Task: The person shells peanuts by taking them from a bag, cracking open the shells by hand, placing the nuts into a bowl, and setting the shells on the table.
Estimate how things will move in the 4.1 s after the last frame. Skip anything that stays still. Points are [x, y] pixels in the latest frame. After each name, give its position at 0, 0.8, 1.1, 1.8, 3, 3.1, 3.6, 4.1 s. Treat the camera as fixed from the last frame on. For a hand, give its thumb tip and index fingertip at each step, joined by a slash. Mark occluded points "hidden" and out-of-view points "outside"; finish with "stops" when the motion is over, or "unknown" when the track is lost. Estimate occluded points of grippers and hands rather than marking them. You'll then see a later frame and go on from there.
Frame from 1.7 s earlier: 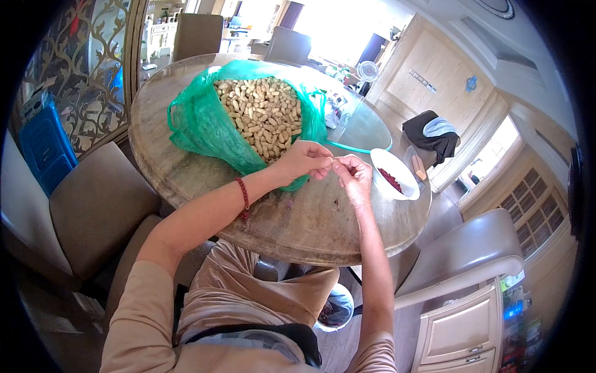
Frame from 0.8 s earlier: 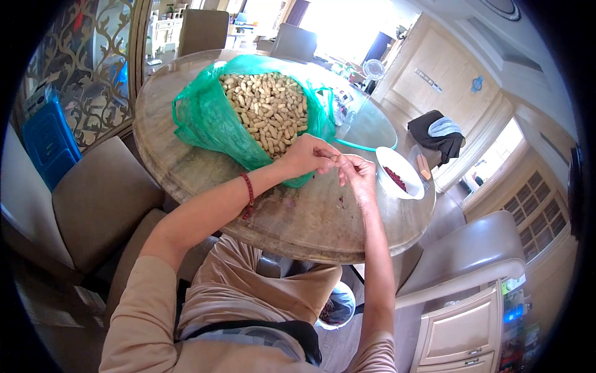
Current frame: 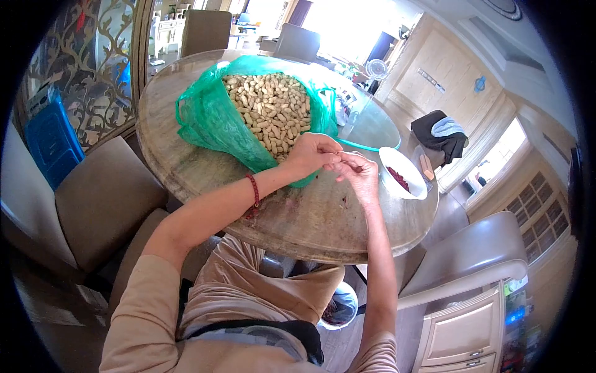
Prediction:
peanut in shell: [339, 156] [333, 160] [337, 159] [340, 173] hidden hidden hidden hidden
peanut in shell: hidden hidden hidden hidden [324, 160] [331, 165] [341, 161] [340, 159]
left hand: [337, 158]/[338, 158] [333, 163]/[335, 157] [331, 157]/[334, 155] [335, 175]/[341, 166] [322, 161]/[316, 156] [327, 164]/[322, 159] [337, 164]/[338, 160] [335, 163]/[335, 161]
right hand: [336, 164]/[335, 154] [337, 163]/[334, 160] [340, 161]/[337, 158] [344, 173]/[341, 172] [341, 168]/[341, 164] [332, 170]/[333, 164] [340, 165]/[339, 161] [333, 170]/[338, 154]

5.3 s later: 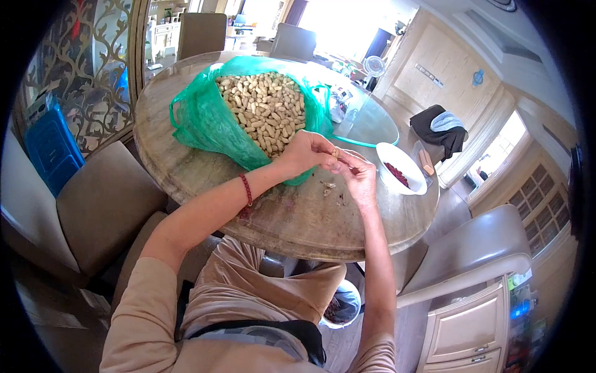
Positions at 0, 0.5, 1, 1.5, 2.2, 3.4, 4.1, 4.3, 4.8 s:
peanut in shell: hidden hidden hidden hidden hidden [316, 141] [339, 156] [337, 159] [341, 165]
left hand: [334, 158]/[335, 155] [333, 160]/[331, 159] [333, 155]/[332, 154] [331, 151]/[334, 148] [302, 139]/[302, 135] [319, 146]/[319, 142] [333, 161]/[334, 156] [334, 164]/[334, 159] [334, 177]/[341, 165]
right hand: [335, 162]/[334, 150] [337, 160]/[334, 152] [342, 156]/[336, 152] [345, 155]/[339, 149] [347, 168]/[342, 166] [336, 170]/[343, 174] [341, 159]/[342, 153] [341, 160]/[341, 155] [339, 167]/[343, 172]

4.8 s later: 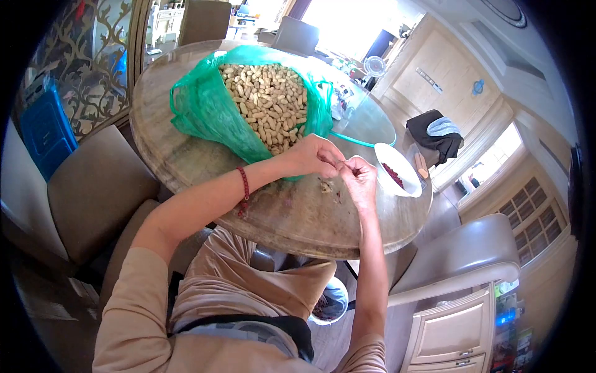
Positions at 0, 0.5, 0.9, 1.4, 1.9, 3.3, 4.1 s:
left hand: [334, 174]/[342, 162] [334, 161]/[336, 155] [332, 159]/[336, 152] [332, 165]/[336, 158] [331, 159]/[335, 153] [330, 156]/[337, 155] [335, 173]/[335, 171]
right hand: [339, 164]/[343, 170] [341, 158]/[335, 160] [344, 157]/[338, 157] [343, 165]/[336, 162] [336, 163]/[340, 152] [341, 162]/[339, 153] [378, 169]/[378, 169]

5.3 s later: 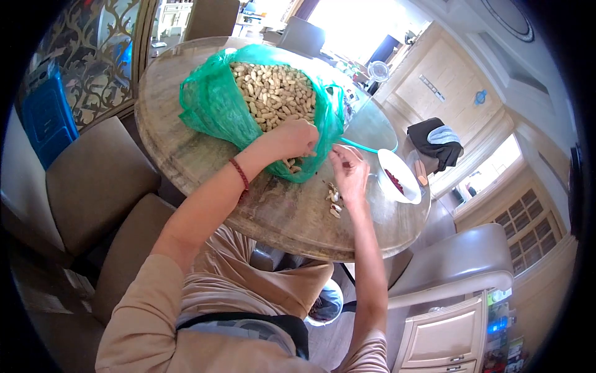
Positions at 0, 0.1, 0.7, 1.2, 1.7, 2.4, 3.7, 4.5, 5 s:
peanut in shell: [314, 152] [324, 156] [345, 155] stops
left hand: [306, 149]/[305, 144] [319, 156]/[316, 150] [342, 159]/[342, 152] [342, 159]/[344, 157] [344, 157]/[346, 154] [338, 161]/[341, 157] [338, 158]/[340, 155] [339, 147]/[341, 143] [344, 153]/[350, 153]
right hand: [334, 155]/[335, 148] [329, 160]/[331, 152] [341, 161]/[342, 155] [337, 163]/[346, 151] [343, 162]/[352, 148] [345, 159]/[342, 157] [346, 162]/[342, 157] [355, 160]/[353, 156] [348, 175]/[348, 173]

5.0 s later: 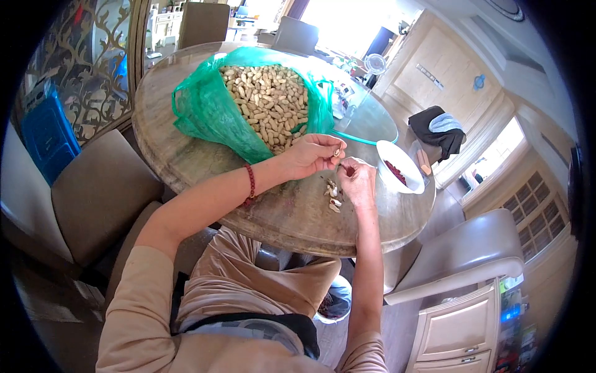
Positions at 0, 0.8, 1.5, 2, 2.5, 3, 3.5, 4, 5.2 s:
peanut in shell: hidden hidden hidden hidden [333, 140] [342, 154] [343, 162] [343, 162] [337, 164]
left hand: [337, 147]/[344, 146] [332, 148]/[338, 145] [297, 150]/[299, 151] [298, 150]/[298, 151] [328, 142]/[330, 138] [337, 153]/[343, 149] [338, 170]/[348, 157] [340, 170]/[346, 161] [334, 160]/[336, 156]
right hand: [345, 169]/[345, 166] [349, 168]/[345, 166] [344, 167]/[346, 171] [346, 165]/[347, 168] [349, 159]/[349, 161] [347, 158]/[345, 154] [346, 157]/[345, 159] [344, 162]/[343, 166] [342, 158]/[335, 161]

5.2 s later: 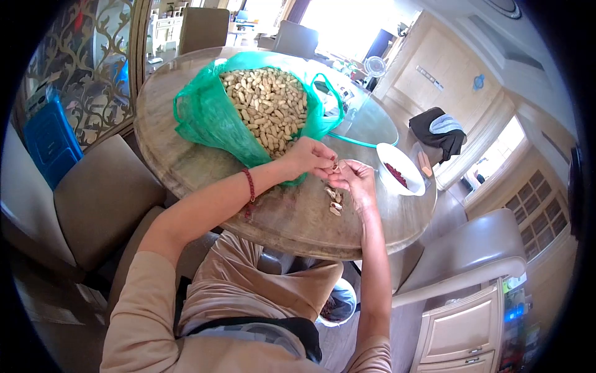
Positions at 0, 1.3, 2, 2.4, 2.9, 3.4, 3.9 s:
handful of red peanut kernels: hidden [344, 178] [341, 178] [342, 181] [377, 176] hidden hidden
left hand: [333, 163]/[335, 160] [335, 160]/[339, 155] [337, 163]/[340, 160] [334, 162]/[334, 161] [330, 164]/[334, 160] [303, 108]/[307, 102] [318, 127]/[320, 122]
right hand: [342, 161]/[335, 165] [341, 165]/[338, 160] [340, 170]/[338, 161] [335, 177]/[334, 168] [375, 168]/[372, 162] [383, 161]/[382, 155] [304, 163]/[305, 158]

